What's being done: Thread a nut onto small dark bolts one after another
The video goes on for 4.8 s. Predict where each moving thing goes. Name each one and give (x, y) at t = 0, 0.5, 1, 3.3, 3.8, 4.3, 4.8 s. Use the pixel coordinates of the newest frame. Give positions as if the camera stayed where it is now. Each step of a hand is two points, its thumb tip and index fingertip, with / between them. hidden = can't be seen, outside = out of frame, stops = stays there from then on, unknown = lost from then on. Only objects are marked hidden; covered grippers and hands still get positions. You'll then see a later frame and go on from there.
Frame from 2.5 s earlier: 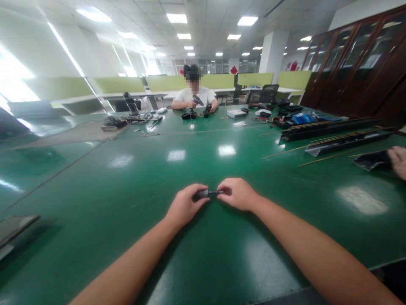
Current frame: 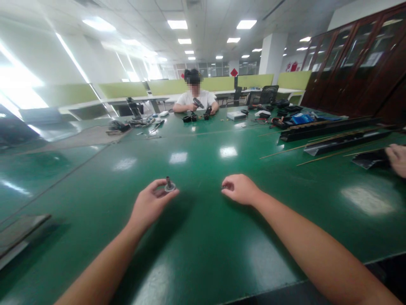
dark bolt with round base: (169, 186) (128, 218) (44, 284) (44, 284) (105, 233) (138, 204) (209, 188)
right hand: (224, 191)/(223, 188) (223, 192)/(222, 190) (220, 195)/(218, 194) (218, 207)/(217, 205) (218, 208)/(218, 206) (219, 207)/(218, 204) (226, 195)/(221, 193)

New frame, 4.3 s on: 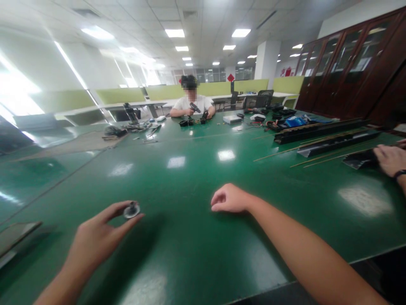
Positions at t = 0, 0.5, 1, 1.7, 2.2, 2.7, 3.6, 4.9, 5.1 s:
dark bolt with round base: (131, 210) (203, 192) (204, 197) stops
left hand: (140, 214)/(133, 207) (204, 197)/(204, 188) (208, 202)/(208, 194) stops
right hand: (213, 211)/(212, 208) (220, 199)/(216, 196) (218, 200)/(219, 199) (214, 203)/(212, 197) (211, 199)/(210, 199) (213, 200)/(211, 198) (213, 199)/(213, 199) stops

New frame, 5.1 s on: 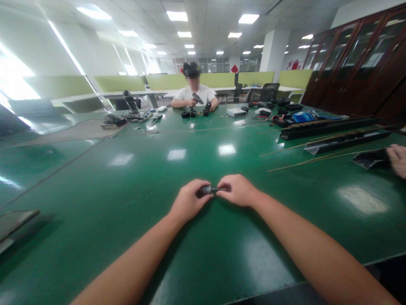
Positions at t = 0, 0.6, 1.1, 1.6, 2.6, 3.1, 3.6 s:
dark bolt with round base: (208, 190) (207, 188) (206, 187) (206, 186) (167, 177) (118, 214) (3, 303)
left hand: (210, 195)/(211, 187) (209, 194)/(209, 185) (208, 193)/(208, 184) (208, 192)/(207, 183) (176, 183)/(173, 178) unknown
right hand: (218, 193)/(219, 191) (221, 192)/(220, 190) (222, 190)/(222, 189) (223, 189)/(223, 188) (225, 186)/(225, 185) (225, 187)/(224, 186) (223, 190)/(223, 188)

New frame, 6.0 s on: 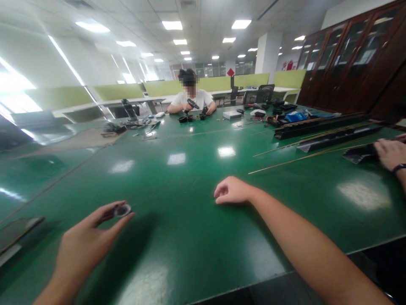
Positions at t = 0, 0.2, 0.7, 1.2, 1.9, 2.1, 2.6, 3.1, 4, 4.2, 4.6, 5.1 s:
dark bolt with round base: (122, 209) (173, 185) (199, 190) (199, 190) (200, 190) (201, 191) (200, 191) (200, 191) (200, 190) (199, 189) stops
small metal nut: hidden hidden (216, 189) (214, 190) (207, 191) (207, 190) (208, 191) (208, 192) (209, 190) (210, 189) (212, 187) (213, 187)
left hand: (140, 208)/(133, 199) (178, 191)/(174, 181) (200, 193)/(201, 187) (201, 195)/(203, 185) (204, 195)/(203, 186) (205, 195)/(203, 188) (205, 195)/(205, 189) (204, 195)/(204, 189) (203, 195)/(202, 188) (202, 194)/(201, 187) (200, 193)/(199, 185) (200, 192)/(198, 185)
right hand: (217, 204)/(215, 199) (218, 197)/(216, 193) (217, 195)/(212, 189) (212, 198)/(209, 190) (208, 194)/(206, 193) (209, 194)/(207, 192) (210, 195)/(208, 193) (211, 195)/(209, 193) (211, 194)/(211, 192) (212, 193)/(211, 191) stops

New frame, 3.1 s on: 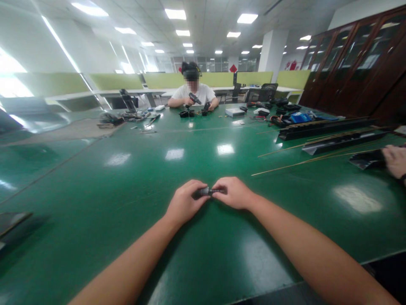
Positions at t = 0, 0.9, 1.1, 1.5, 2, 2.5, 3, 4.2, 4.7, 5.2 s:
dark bolt with round base: (205, 191) (204, 190) (204, 189) (202, 187) (201, 187) (200, 187) (200, 186) (133, 206) (88, 241) outside
small metal nut: (211, 191) (213, 190) (214, 189) (216, 187) (217, 186) (217, 185) (217, 185) hidden hidden hidden
left hand: (208, 195)/(208, 189) (206, 195)/(205, 188) (205, 194)/(204, 187) (204, 192)/(202, 185) (203, 192)/(201, 184) (202, 191)/(200, 183) (202, 191)/(200, 183) (146, 209)/(140, 205) unknown
right hand: (214, 195)/(213, 193) (215, 194)/(215, 192) (216, 193)/(215, 191) (217, 191)/(216, 189) (217, 190)/(217, 188) stops

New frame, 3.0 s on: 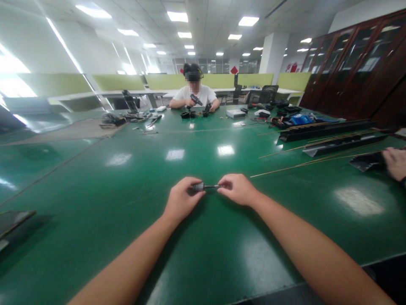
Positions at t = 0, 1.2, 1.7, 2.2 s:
dark bolt with round base: (201, 186) (135, 206) (91, 239) outside
left hand: (203, 191)/(202, 184) (148, 208)/(142, 205) unknown

